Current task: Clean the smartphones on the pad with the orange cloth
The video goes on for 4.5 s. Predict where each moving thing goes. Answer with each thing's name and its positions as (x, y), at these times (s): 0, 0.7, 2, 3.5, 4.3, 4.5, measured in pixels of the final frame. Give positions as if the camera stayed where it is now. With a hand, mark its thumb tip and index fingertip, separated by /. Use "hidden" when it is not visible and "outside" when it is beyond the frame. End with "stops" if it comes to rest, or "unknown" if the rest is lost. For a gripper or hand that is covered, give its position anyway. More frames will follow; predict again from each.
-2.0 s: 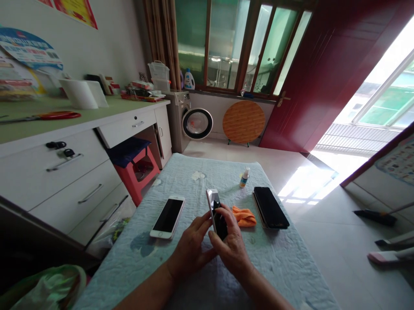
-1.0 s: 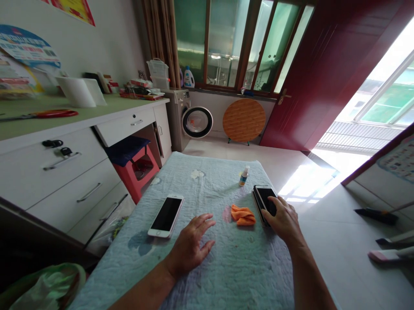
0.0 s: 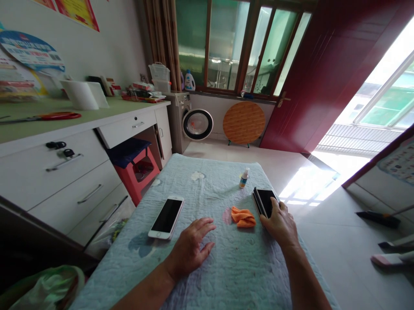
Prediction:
white smartphone: (166, 217) (166, 217) (169, 217) (210, 229) (217, 227) (216, 227)
orange cloth: (243, 218) (236, 214) (227, 218) (228, 218) (223, 218) (222, 236)
left hand: (210, 242)/(217, 228) (204, 231)/(211, 223) (174, 216)/(169, 203) (201, 252)/(210, 218) (220, 250)/(210, 232) (223, 246)/(210, 233)
right hand: (264, 213)/(272, 198) (241, 221)/(234, 213) (230, 222)/(224, 220) (230, 222)/(225, 222) (225, 221)/(218, 223) (222, 240)/(218, 247)

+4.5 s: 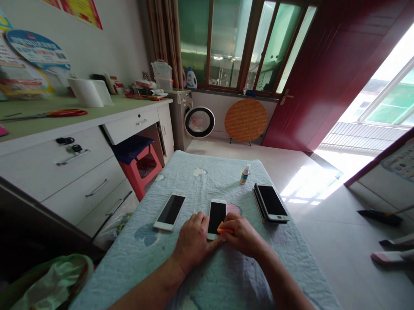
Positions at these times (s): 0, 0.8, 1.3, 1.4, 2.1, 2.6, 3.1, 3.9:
orange cloth: (223, 228) (222, 209) (224, 205) (225, 208) (227, 207) (228, 220) (227, 240) (220, 205)
right hand: (223, 232)/(219, 238) (222, 214)/(216, 212) (226, 209)/(218, 209) (229, 212)/(220, 214) (230, 212)/(223, 211) (232, 222)/(225, 221) (233, 237)/(225, 241) (224, 210)/(217, 207)

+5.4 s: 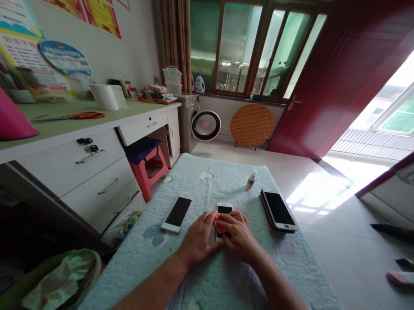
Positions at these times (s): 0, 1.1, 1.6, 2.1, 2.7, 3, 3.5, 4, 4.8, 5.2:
orange cloth: (220, 225) (220, 228) (234, 234) (229, 226) (221, 223) (222, 235) (231, 234) (232, 237) (232, 214) (233, 234)
left hand: (226, 242)/(220, 213) (225, 245)/(222, 225) stops
right hand: (226, 234)/(215, 233) (222, 239)/(220, 245) (232, 227)/(233, 224) (231, 226)/(228, 228) (222, 236)/(218, 242) (226, 244)/(222, 254) (235, 241)/(229, 249) (238, 244)/(230, 252) (234, 216)/(228, 218) (237, 238)/(229, 243)

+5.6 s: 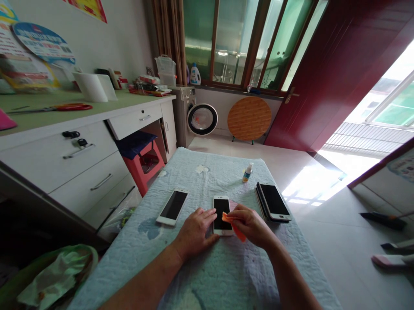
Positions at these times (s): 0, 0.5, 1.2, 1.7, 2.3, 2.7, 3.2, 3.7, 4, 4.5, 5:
orange cloth: (233, 223) (224, 211) (225, 203) (227, 197) (227, 197) (217, 196) (223, 196) (215, 196) (215, 195) (231, 201) (234, 222)
right hand: (233, 222)/(225, 222) (229, 211)/(225, 215) unknown

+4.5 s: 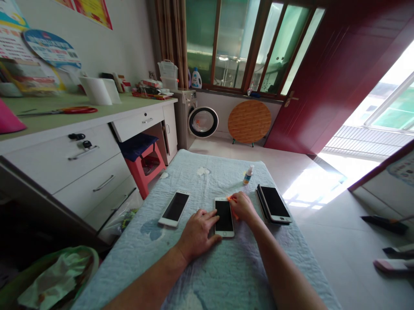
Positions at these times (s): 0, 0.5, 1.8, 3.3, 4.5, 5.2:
orange cloth: (232, 203) (235, 224) (224, 227) (232, 229) (235, 225) (230, 214)
left hand: (224, 238)/(221, 217) (222, 238)/(221, 218) (224, 238)/(220, 218) (223, 239)/(220, 218) (217, 237)/(221, 217) (222, 236)/(227, 239)
right hand: (232, 199)/(230, 201) (235, 220)/(233, 223) (228, 232)/(223, 236) (231, 225)/(230, 226) (238, 227)/(235, 231) (233, 216)/(228, 218)

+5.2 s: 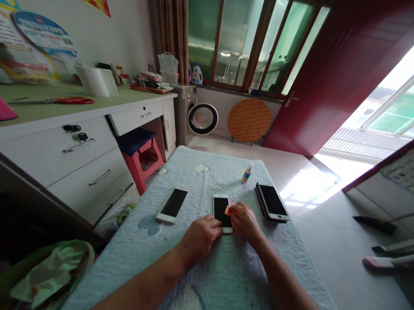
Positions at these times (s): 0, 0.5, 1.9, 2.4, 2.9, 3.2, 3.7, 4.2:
orange cloth: (228, 211) (231, 203) (226, 200) (225, 195) (212, 195) (211, 201) (211, 207) (211, 201)
left hand: (220, 233)/(226, 236) (219, 232)/(225, 236) (218, 240)/(226, 231) (228, 254)/(229, 233) (222, 235)/(228, 232) (221, 232)/(224, 233) stops
right hand: (231, 213)/(227, 215) (231, 198)/(228, 199) (229, 201)/(226, 204) (226, 192)/(223, 194) (216, 194)/(210, 196) (213, 199)/(210, 204) (211, 207)/(211, 211) (214, 200)/(210, 204)

